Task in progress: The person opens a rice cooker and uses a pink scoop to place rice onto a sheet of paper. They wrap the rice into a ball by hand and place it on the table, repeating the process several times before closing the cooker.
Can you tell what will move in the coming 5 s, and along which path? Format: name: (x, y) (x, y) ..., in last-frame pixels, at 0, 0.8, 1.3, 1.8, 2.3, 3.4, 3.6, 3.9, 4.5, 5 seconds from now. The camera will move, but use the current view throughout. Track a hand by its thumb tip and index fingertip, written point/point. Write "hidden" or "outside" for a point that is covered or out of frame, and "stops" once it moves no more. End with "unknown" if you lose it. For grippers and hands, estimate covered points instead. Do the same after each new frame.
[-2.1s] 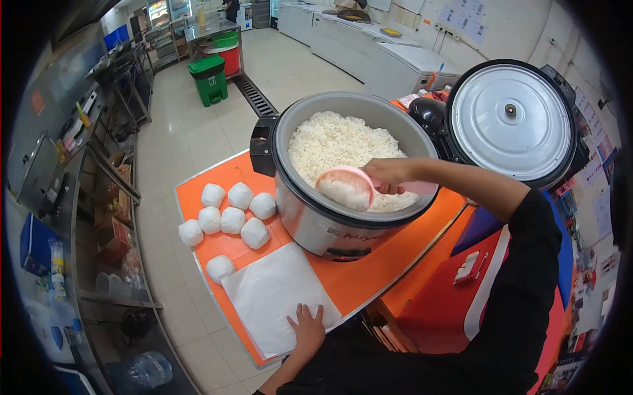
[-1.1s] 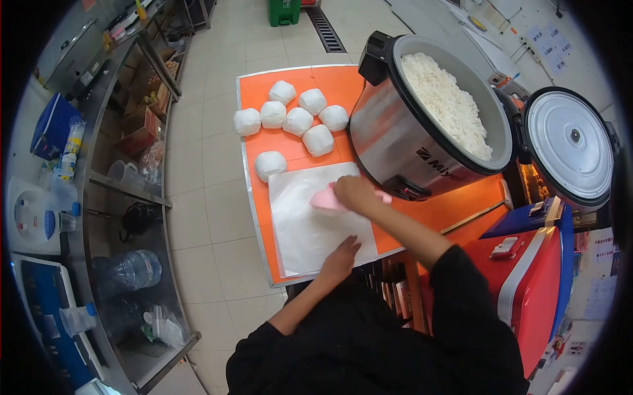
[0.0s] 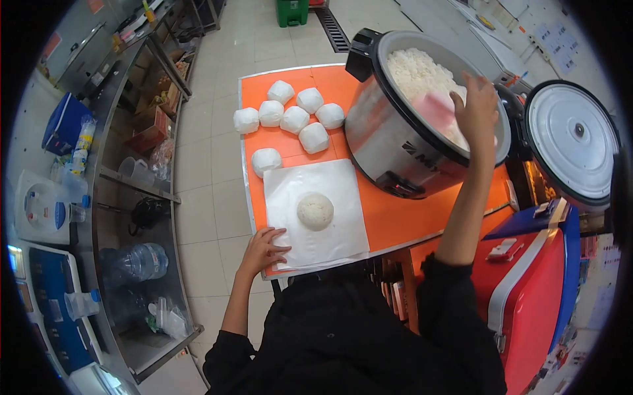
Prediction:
white paper rice wrap: (315, 214) (315, 222) (315, 214) (311, 209) (312, 213) (313, 218) (314, 219) (313, 223) (313, 210) (272, 177)
left hand: (284, 261)/(289, 248) (291, 253)/(272, 240) (269, 220)/(273, 225) (328, 251)/(316, 226) (338, 247)/(315, 220) (299, 216)/(302, 202) (300, 213)/(314, 200) (299, 229)/(298, 213) (315, 229)/(296, 205) (271, 168)/(272, 166)
right hand: (453, 96)/(467, 77) (324, 268)/(321, 263) (355, 215)/(356, 219) (313, 187)/(315, 171) (314, 197)/(310, 190) (334, 217)/(337, 199) (334, 219)/(330, 207) (333, 232)/(332, 217) (315, 204)/(322, 196) (281, 186)/(287, 154)

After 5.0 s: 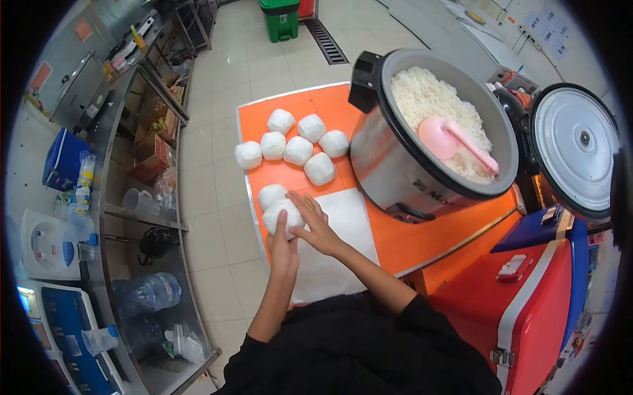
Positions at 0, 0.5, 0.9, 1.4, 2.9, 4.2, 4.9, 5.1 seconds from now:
pink rice scoop: (447, 139) (447, 139) (444, 139) (423, 75) (422, 129) (478, 111) (455, 146) (364, 218)
white paper rice wrap: (282, 218) (274, 192) (290, 174) stops
white paper rice wrap: (331, 247) (331, 247) (331, 247) (331, 247) (305, 240) (305, 248) (320, 243) (322, 245)
white paper-wrapped rice ball: (272, 196) (284, 168) (293, 147) stops
left hand: (281, 214)/(281, 209) (276, 185)/(262, 195) (286, 169)/(271, 171) (417, 183)/(374, 116) (301, 246)/(279, 230) (284, 245)/(281, 244) (360, 260)/(356, 247) (349, 264)/(342, 243)
right hand: (293, 231)/(295, 197) (387, 186)/(381, 160) (457, 141)/(460, 136) (433, 65)/(426, 63) (434, 110)/(437, 119) (489, 115)/(493, 131) (452, 166)/(435, 173) (366, 227)/(364, 244)

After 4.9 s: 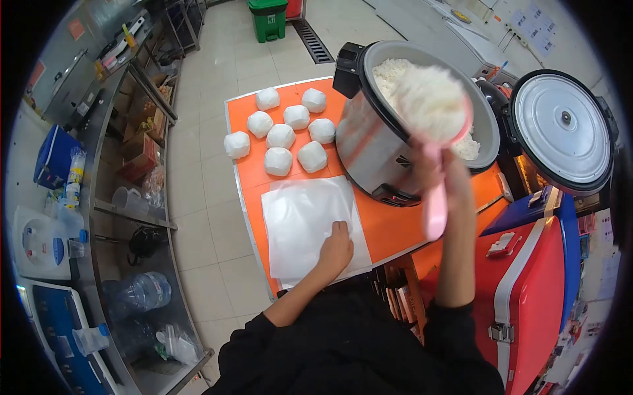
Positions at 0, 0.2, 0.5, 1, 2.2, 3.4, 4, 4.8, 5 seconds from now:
pink rice scoop: (435, 123) (351, 200) (334, 213) (316, 218) (450, 132) stops
white paper rice wrap: (309, 225) (310, 229) (310, 230) (310, 230) (315, 227) (314, 228) (311, 227) (317, 238) (318, 238)
left hand: (349, 242)/(344, 229) (337, 247)/(330, 227) (313, 257)/(282, 227) (315, 261)/(280, 229) (300, 271)/(275, 256) (276, 234)/(273, 242) (343, 260)/(319, 237) (321, 265)/(316, 249) (310, 260)/(301, 239)
right hand: (432, 136)/(416, 142) (352, 204)/(351, 220) (342, 208)/(346, 220) (319, 232)/(330, 220) (314, 265)/(312, 255) (352, 227)/(357, 233) (310, 213)/(307, 200) (322, 258)/(321, 240) (330, 265)/(333, 244)

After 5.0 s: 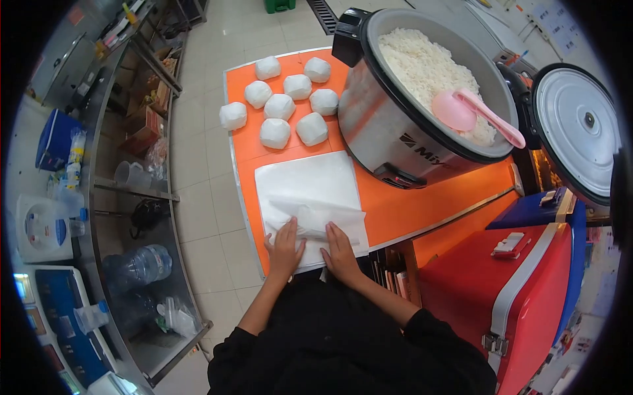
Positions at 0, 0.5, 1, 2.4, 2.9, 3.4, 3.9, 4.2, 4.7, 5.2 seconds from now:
pink rice scoop: (465, 112) (465, 112) (465, 112) (465, 112) (458, 107) (464, 63) (469, 102) (461, 124) (422, 74) (407, 95)
white paper rice wrap: (313, 217) (315, 216) (315, 217) (253, 152) stops
white paper rice wrap: (305, 178) (305, 178) (305, 178) (305, 178) (305, 178) (305, 178) (305, 178) (305, 178) (314, 209) (310, 206)
left hand: (303, 240)/(294, 218) (296, 210)/(296, 193) (298, 222)/(301, 208) (253, 145)/(235, 146) (314, 240)/(316, 216) (311, 237)/(312, 214) unknown
right hand: (324, 247)/(328, 225) (338, 211)/(344, 196) (333, 224)/(332, 211) (454, 61)/(448, 40) (462, 101)/(458, 84) (463, 50)/(467, 52) (466, 84)/(470, 90) (464, 114)/(473, 130) (435, 50)/(441, 60) (421, 80)/(424, 87)

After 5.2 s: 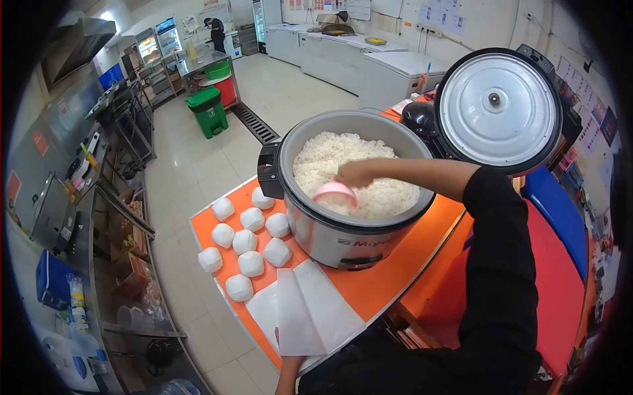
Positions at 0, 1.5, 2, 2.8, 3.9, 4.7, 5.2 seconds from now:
pink rice scoop: (336, 195) (336, 227) (315, 296) (304, 312) (363, 191) stops
left hand: (310, 336)/(300, 322) (333, 332)/(298, 310) (314, 347)/(269, 331) (307, 355)/(271, 333) (295, 357)/(275, 345) (274, 348)/(278, 346) (277, 318)/(271, 314)
right hand: (339, 180)/(344, 183) (322, 228)/(325, 261) (312, 288)/(318, 295) (309, 326)/(312, 307) (328, 339)/(318, 333) (343, 312)/(341, 313) (304, 296)/(302, 289)

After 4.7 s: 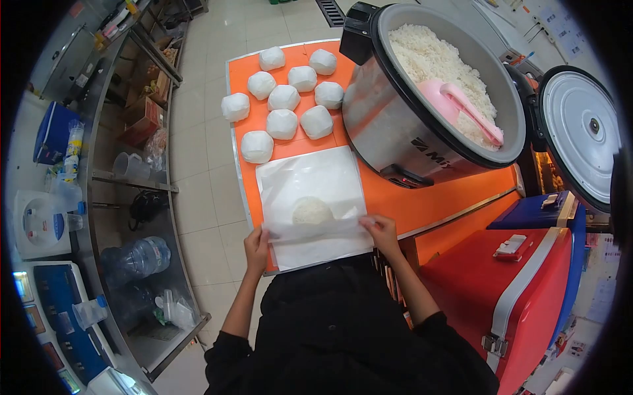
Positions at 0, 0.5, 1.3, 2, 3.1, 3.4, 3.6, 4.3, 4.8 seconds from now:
white paper rice wrap: (313, 205) (310, 202) (309, 211) (313, 216) (314, 214) (313, 215) (312, 216) (315, 219) (305, 200)
left hand: (268, 232)/(273, 231) (288, 198)/(283, 190) (339, 249)/(318, 218) (307, 233)/(308, 214) (309, 245)/(293, 220) (290, 228)/(290, 222) (292, 222)/(292, 215) (299, 231)/(296, 208) (306, 221)/(283, 200)
right hand: (363, 221)/(360, 221) (330, 183)/(331, 174) (309, 196)/(302, 184) (310, 238)/(306, 221) (325, 239)/(332, 213) (335, 224)/(344, 195) (333, 214)/(337, 189) (334, 225)/(331, 207) (304, 202)/(311, 185)

